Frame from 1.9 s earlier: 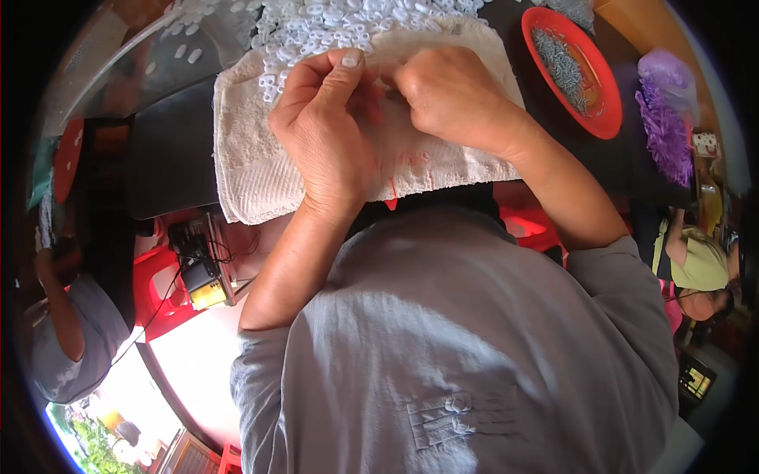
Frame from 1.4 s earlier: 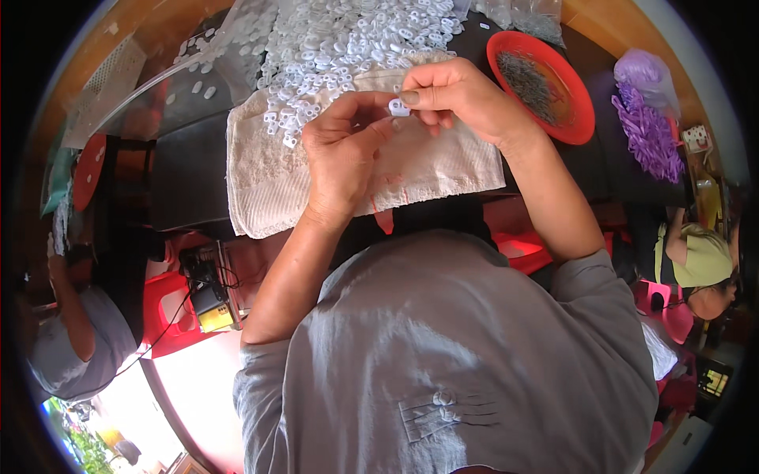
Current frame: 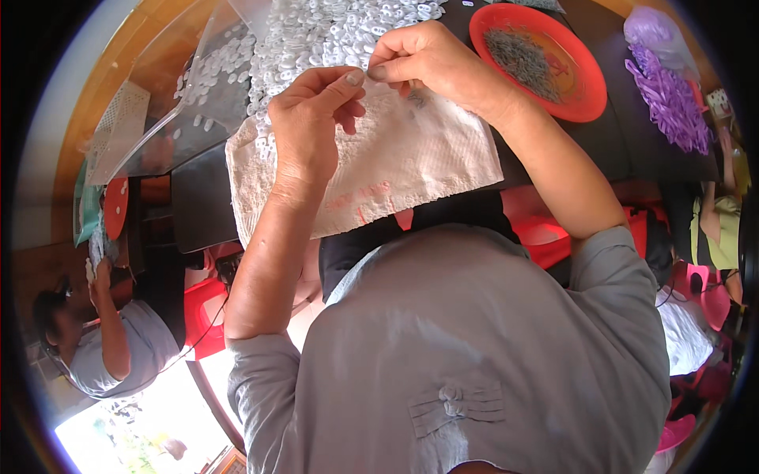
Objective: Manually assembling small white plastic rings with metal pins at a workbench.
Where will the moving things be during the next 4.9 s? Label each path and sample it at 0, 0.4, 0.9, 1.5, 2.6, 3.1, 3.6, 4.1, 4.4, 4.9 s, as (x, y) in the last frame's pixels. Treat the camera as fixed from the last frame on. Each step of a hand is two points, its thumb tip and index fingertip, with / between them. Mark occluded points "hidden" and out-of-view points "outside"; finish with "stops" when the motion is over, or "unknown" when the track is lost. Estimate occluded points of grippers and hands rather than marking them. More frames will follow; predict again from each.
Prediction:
white plastic ring: (363, 76) (356, 107) hidden hidden (338, 112) (331, 110) (331, 115) stops
left hand: (355, 74)/(356, 76) (345, 103)/(346, 104) (370, 135)/(366, 130) (370, 138)/(365, 130) (330, 112)/(329, 112) (325, 115)/(325, 108) (330, 114)/(329, 113) (331, 118)/(327, 117) (326, 117)/(323, 115) (330, 119)/(332, 119)
right hand: (370, 72)/(377, 78) (380, 86)/(378, 91) (413, 68)/(408, 67) (396, 80)/(387, 80) (368, 96)/(367, 94) (351, 101)/(337, 95) (354, 103)/(337, 102) (343, 107)/(328, 102) (350, 96)/(344, 90) (348, 109)/(349, 108)

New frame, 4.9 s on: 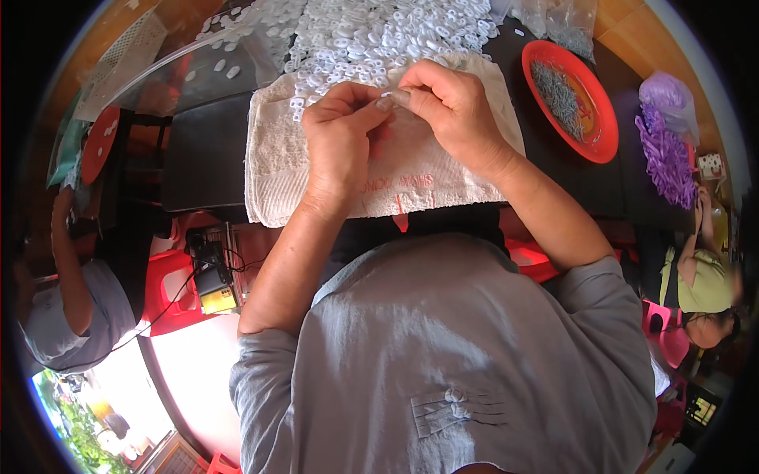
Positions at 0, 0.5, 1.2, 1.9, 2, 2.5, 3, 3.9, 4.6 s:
white oval plastic piece: hidden hidden hidden hidden hidden hidden (412, 51) (398, 77) (394, 98)
left hand: (385, 99)/(386, 100) (381, 97)/(379, 99) (401, 101)/(401, 104) (395, 100)/(394, 105) (394, 102)/(393, 106) (380, 94)/(382, 97) (385, 97)/(387, 100) (383, 97)/(385, 103) (380, 101)/(384, 106)
right hand: (406, 95)/(407, 94) (405, 86)/(407, 92) (407, 94)/(410, 99) (409, 96)/(410, 100) (408, 100)/(410, 103) (433, 66)/(430, 61) (415, 55)/(419, 47) (416, 79)/(416, 76) (402, 98)/(401, 100)

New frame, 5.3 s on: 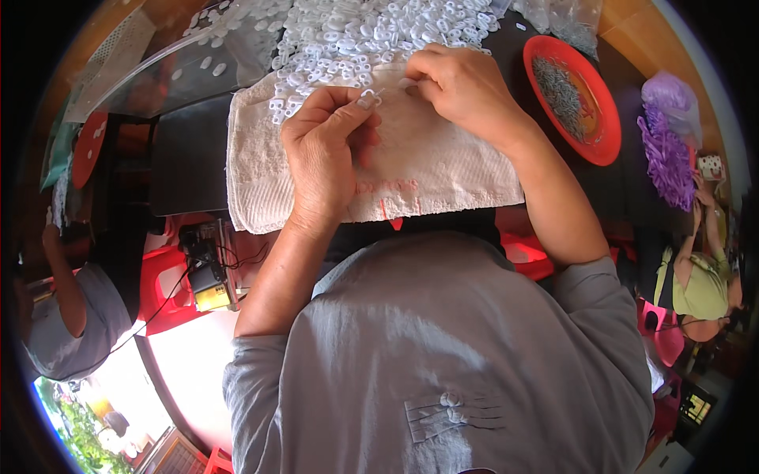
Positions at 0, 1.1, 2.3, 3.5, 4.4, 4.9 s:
white plastic ring: (370, 97) (372, 101) (369, 102) (374, 68) (408, 59) (399, 66)
small metal pin: hidden (382, 94) (378, 96) (390, 65) hidden hidden
white oval plastic piece: (407, 82) (409, 102) (409, 102) (411, 62) (419, 51) (405, 59)
left hand: (362, 99)/(365, 103) (364, 101)/(367, 106) (359, 103)/(363, 106) (368, 70)/(370, 75) (402, 58)/(402, 65) (396, 66)/(397, 73)
right hand: (418, 80)/(418, 76) (429, 85)/(440, 83) (432, 86)/(430, 81) (420, 60)/(406, 56) (430, 48)/(418, 58) (411, 56)/(407, 71)

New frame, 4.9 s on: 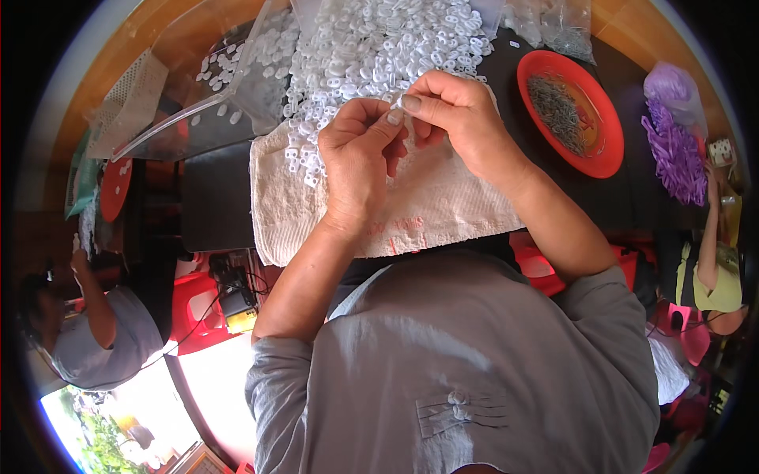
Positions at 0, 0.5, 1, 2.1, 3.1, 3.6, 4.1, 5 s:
white plastic ring: hidden hidden hidden (417, 127) (469, 34) (464, 37) (463, 35) (455, 39)
left hand: (393, 110)/(396, 116) (347, 96)/(354, 104) (345, 100)/(354, 105) (424, 140)/(412, 120) (425, 101)/(426, 94) (432, 85)/(431, 82) (413, 89)/(412, 86) (423, 83)/(417, 79)
right hand: (405, 100)/(404, 113) (402, 131)/(412, 128) (419, 150)/(413, 143) (418, 115)/(422, 129) (470, 29)/(471, 55) (465, 42)/(474, 68) (468, 35)/(474, 60) (460, 42)/(468, 67)

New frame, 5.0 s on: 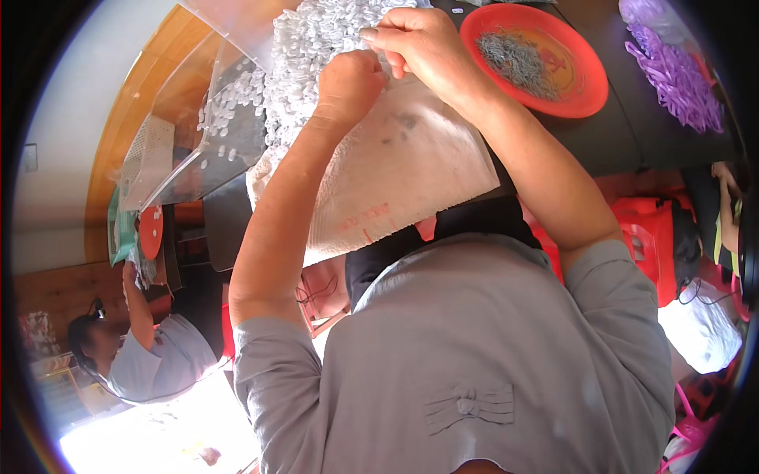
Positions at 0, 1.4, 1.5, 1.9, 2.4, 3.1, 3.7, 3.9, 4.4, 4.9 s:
white plastic ring: (363, 34) (343, 87) (343, 87) (353, 70) (351, 81) (350, 83) (342, 103) (345, 104) (344, 108) hidden
left hand: (379, 79)/(374, 77) (330, 88)/(335, 71) (329, 88)/(334, 72) (320, 122)/(318, 116) (333, 136)/(326, 130) (321, 148)/(321, 145) (341, 112)/(342, 109) (345, 113)/(351, 116) (344, 120)/(350, 122) (331, 122)/(338, 123)
right hand: (369, 35)/(385, 54) (340, 76)/(351, 83) (349, 77)/(358, 82) (355, 69)/(359, 73) (355, 79)/(361, 81) (355, 80)/(361, 83) (345, 100)/(343, 100) (349, 100)/(346, 101) (351, 106)/(345, 105) (355, 111)/(352, 107)

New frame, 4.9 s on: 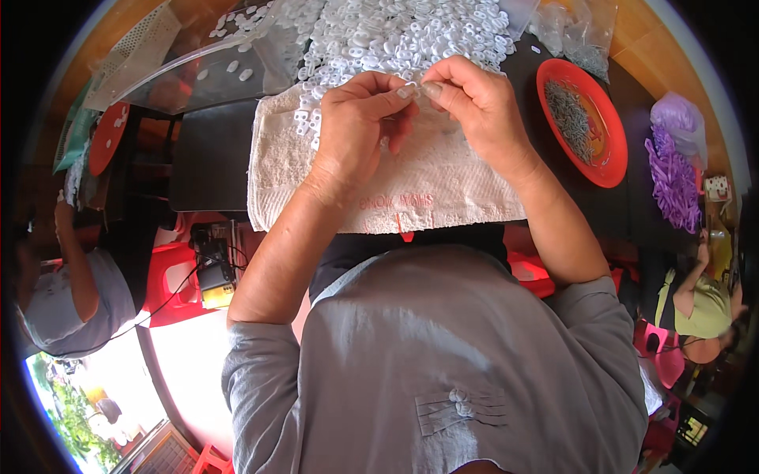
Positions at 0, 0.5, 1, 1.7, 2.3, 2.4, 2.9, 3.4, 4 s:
white oval plastic piece: hidden hidden hidden hidden hidden (352, 48) (403, 58) (355, 74) (352, 70)
white plastic ring: hidden hidden hidden hidden hidden hidden hidden (430, 92) (407, 103)
left hand: (403, 87)/(407, 92) (406, 93)/(408, 96) (400, 90)/(402, 94) (403, 91)/(405, 97) (445, 139)/(447, 141) (450, 146)/(449, 147) (401, 93)/(407, 97) (349, 72)/(352, 79) (347, 71)/(352, 78)
right hand: (435, 89)/(432, 83) (431, 89)/(429, 89) (425, 96)/(420, 95) (424, 96)/(425, 96) (380, 46)/(371, 40) (358, 49)/(349, 44) (409, 53)/(407, 51) (433, 68)/(430, 64) (414, 97)/(417, 89)

